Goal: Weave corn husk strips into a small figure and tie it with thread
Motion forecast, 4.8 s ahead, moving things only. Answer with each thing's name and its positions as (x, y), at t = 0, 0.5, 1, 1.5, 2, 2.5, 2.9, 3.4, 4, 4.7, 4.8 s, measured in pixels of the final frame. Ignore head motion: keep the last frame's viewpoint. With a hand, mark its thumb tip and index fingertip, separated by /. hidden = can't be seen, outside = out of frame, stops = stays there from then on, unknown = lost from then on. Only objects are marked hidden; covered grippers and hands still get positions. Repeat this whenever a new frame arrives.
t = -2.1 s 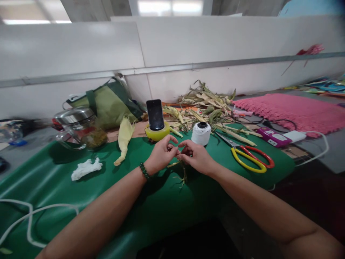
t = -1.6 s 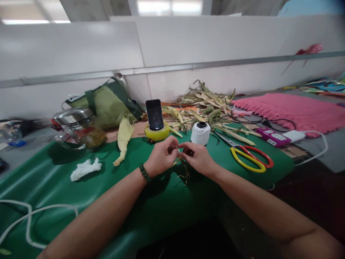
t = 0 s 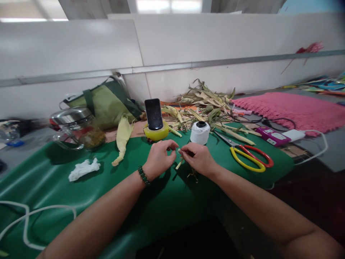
left hand: (174, 152)/(178, 149) (176, 150)/(180, 153) (177, 152)/(176, 148) (179, 150)/(179, 152) (178, 149)/(179, 149) (176, 152)/(178, 149) (175, 152)/(179, 154) (179, 153)/(181, 153) stops

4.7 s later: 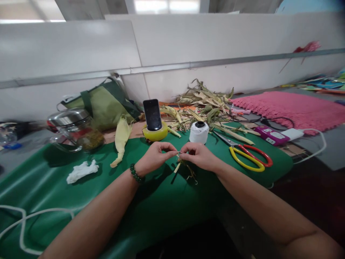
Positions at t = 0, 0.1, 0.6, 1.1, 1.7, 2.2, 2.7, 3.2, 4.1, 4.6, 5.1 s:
small woven corn husk figure: (182, 162) (182, 161) (183, 158) (178, 148) (187, 154) (182, 154) (182, 160) (178, 165) (165, 160) (172, 161) (172, 158)
scissors with red and yellow handles: (239, 150) (239, 150) (239, 150) (239, 150) (239, 150) (239, 150) (239, 150) (239, 150) (240, 151) (239, 163) (237, 189)
left hand: (180, 153)/(177, 156) (180, 152)/(177, 156) (176, 160)/(170, 165) (171, 147)/(166, 151) (187, 149)/(184, 147) (184, 149)/(180, 148) (188, 151)/(182, 153) (185, 153)/(179, 159) (171, 146)/(169, 151) (173, 145)/(176, 151) (172, 143)/(176, 149)
right hand: (180, 154)/(181, 153) (181, 150)/(184, 154) (189, 145)/(193, 148) (188, 143)/(193, 146) (185, 144)/(181, 147) (189, 139)/(189, 144) (181, 155)/(184, 158) (194, 149)/(197, 154) (253, 162)/(243, 147) unknown

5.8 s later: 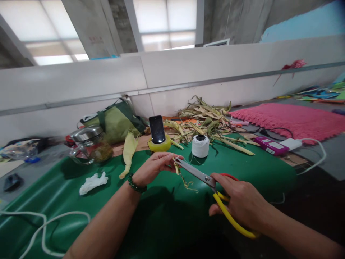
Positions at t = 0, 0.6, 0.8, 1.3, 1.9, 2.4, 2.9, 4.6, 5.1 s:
small woven corn husk figure: (177, 169) (180, 174) (180, 174) (177, 163) (165, 152) (169, 154) (170, 155) (166, 152) (155, 146)
scissors with red and yellow handles: (216, 189) (216, 187) (216, 187) (234, 167) (177, 141) (179, 147) (180, 147) (183, 147) (183, 150)
left hand: (177, 155)/(183, 159) (177, 158)/(185, 163) (177, 160)/(185, 164) (176, 152)/(180, 159) (167, 146)/(168, 148) (171, 152)/(170, 151) (173, 153)/(172, 152) (171, 148)/(169, 148) (156, 142)/(154, 141)
right hand: (206, 210)/(210, 177) (206, 204)/(209, 174) (207, 205)/(210, 180) (221, 174)/(221, 169) (165, 150)/(172, 144) (169, 152)/(175, 146) (170, 154)/(175, 146) (172, 156)/(175, 148) (179, 159)/(170, 147)

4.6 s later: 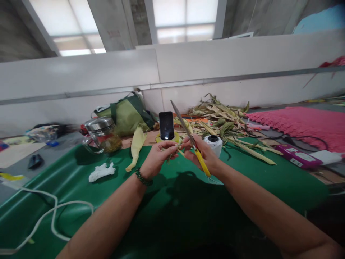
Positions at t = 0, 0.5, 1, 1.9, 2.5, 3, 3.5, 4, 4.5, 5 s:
small woven corn husk figure: (175, 150) (164, 142) (159, 140) (160, 144) (162, 142) (163, 142) (162, 141) (182, 155) (180, 151) (170, 144)
scissors with red and yellow handles: (195, 147) (193, 149) (190, 152) (189, 155) (190, 147) (194, 148) (189, 155) (187, 167) stops
left hand: (181, 146)/(179, 146) (165, 138)/(163, 137) (161, 136)/(159, 136) (163, 139)/(161, 141) (165, 140)/(164, 137) (165, 140)/(163, 138) (165, 138)/(160, 139) (184, 153)/(180, 151) (179, 143)/(178, 142) (178, 147)/(179, 147)
right hand: (182, 155)/(185, 146) (188, 158)/(179, 145) (182, 165)/(185, 149) (181, 161)/(187, 162) (183, 152)/(189, 151) (188, 158)/(181, 143) (189, 159)/(188, 153) (184, 148)/(181, 149) (180, 152)/(183, 150) (169, 139)/(172, 138)

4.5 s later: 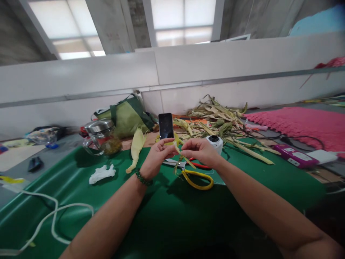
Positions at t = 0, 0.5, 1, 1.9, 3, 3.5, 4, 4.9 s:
small woven corn husk figure: (180, 153) (170, 146) (170, 142) (172, 143) (168, 146) (157, 141) (159, 142) (171, 147)
left hand: (179, 145)/(178, 143) (177, 149)/(178, 149) (173, 145)/(172, 141) (181, 152)/(175, 151) (175, 146)/(172, 151) (164, 140)/(163, 138) (163, 140)/(164, 142) (177, 149)/(176, 148)
right hand: (180, 154)/(182, 152) (169, 141)/(172, 140) (173, 140)/(177, 145) (173, 142)/(176, 146) (175, 147)/(176, 141) (193, 164)/(185, 162) (190, 146)/(186, 146) (174, 146)/(178, 150)

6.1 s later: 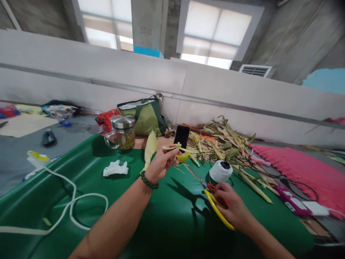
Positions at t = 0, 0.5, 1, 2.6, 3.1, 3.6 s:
small woven corn husk figure: (175, 149) (180, 152) (182, 154) (186, 163) (186, 162) (194, 168)
scissors with red and yellow handles: (207, 188) (246, 205) (242, 218) hidden (223, 207) (241, 210)
left hand: (181, 150)/(177, 147) (186, 153)/(180, 150) (189, 157)/(184, 153) (198, 167)/(189, 164) (197, 166)/(188, 162) (195, 166)/(193, 169)
right hand: (214, 202)/(217, 205) (241, 213)/(230, 199) (250, 243)/(225, 209) unknown

